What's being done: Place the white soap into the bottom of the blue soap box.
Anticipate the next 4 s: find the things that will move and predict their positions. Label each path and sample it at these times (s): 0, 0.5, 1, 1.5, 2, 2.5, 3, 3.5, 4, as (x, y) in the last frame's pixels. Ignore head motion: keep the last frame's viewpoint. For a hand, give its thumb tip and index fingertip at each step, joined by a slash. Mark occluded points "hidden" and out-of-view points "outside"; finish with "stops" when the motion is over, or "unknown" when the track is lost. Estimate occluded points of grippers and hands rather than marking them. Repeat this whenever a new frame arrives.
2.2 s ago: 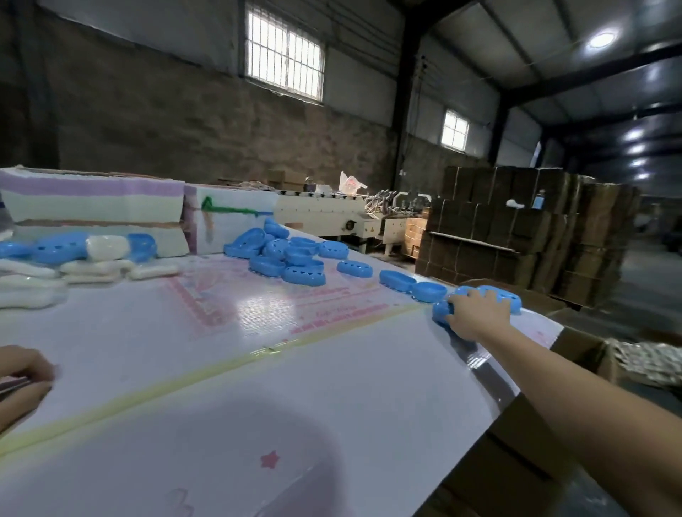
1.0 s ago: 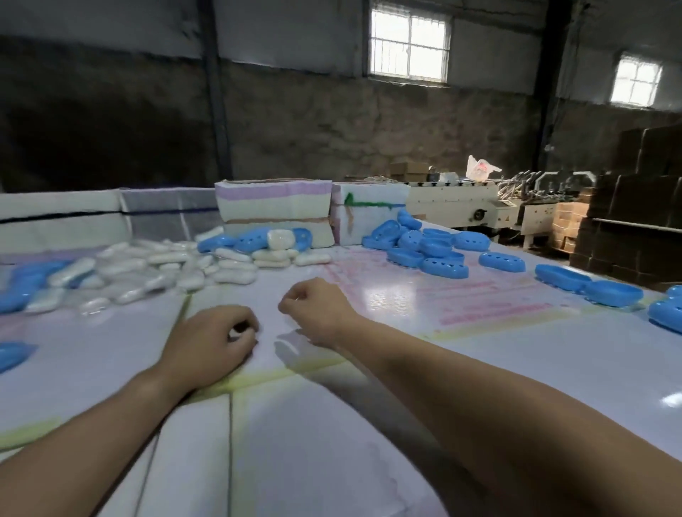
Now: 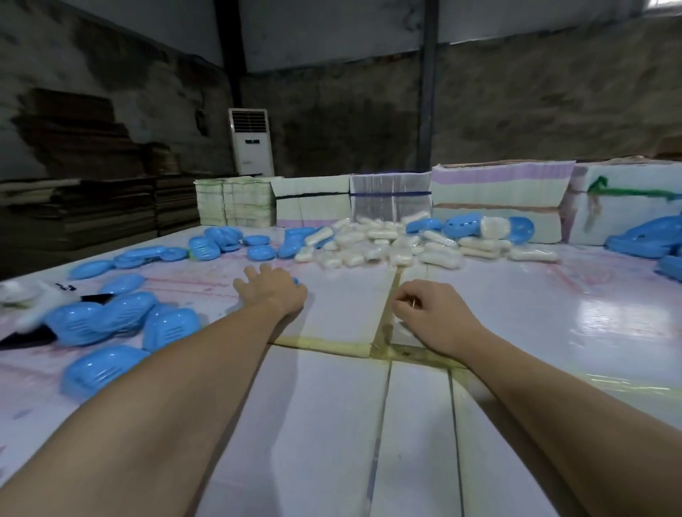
blue slotted soap box bottom: (279, 284) (412, 286) (445, 320) (454, 329) (457, 333) (455, 331) (450, 326) (443, 331) (446, 330)
wrapped white soap bar: (439, 259) (439, 259) (439, 259) (439, 259) (439, 259) (442, 269) (483, 292) (441, 317) (442, 319)
left hand: (299, 285)/(277, 278) (429, 301)/(422, 299) (433, 333)/(426, 284) (431, 338)/(425, 304) (432, 334)/(425, 312) (432, 332)/(426, 310) (435, 332)/(427, 307) stops
right hand: (395, 302)/(389, 308) (455, 275)/(449, 275) (471, 309)/(457, 301) (463, 296)/(453, 297) (436, 270)/(445, 245) (437, 276)/(444, 258) (496, 288)/(495, 291) (458, 317)/(449, 297) (472, 320)/(468, 311)

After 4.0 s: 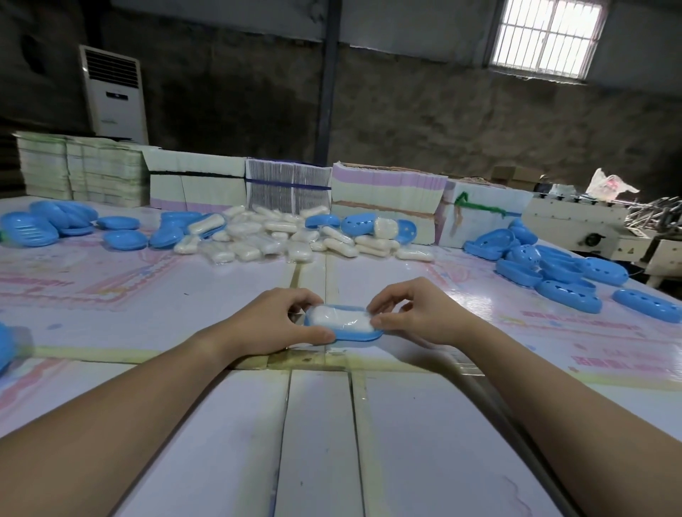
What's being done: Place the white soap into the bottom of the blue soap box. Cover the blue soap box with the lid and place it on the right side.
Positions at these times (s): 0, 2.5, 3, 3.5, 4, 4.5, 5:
blue slotted soap box bottom: (343, 327) hidden (370, 335) (366, 335) (367, 342) stops
wrapped white soap bar: (342, 319) hidden (371, 330) (366, 331) hidden hidden hidden
blue soap box lid with heart holes: (568, 295) hidden (439, 301) (401, 288) (372, 319) (365, 323) (364, 323)

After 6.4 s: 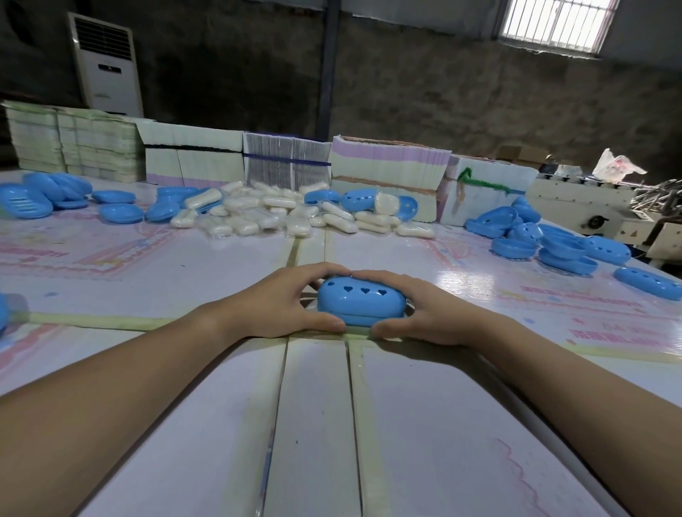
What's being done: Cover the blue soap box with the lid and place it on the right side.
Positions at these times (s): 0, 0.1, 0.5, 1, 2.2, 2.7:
blue slotted soap box bottom: (361, 318) (362, 314) (358, 299) (363, 298) hidden hidden
blue soap box lid with heart holes: (361, 296) (362, 296) (358, 285) (363, 280) hidden hidden
left hand: (345, 320)/(357, 272) (346, 312)/(355, 270) (343, 312)/(352, 276) (347, 304)/(348, 271) unknown
right hand: (369, 325)/(351, 275) (369, 326)/(354, 272) (365, 313)/(358, 277) (368, 304)/(362, 283) unknown

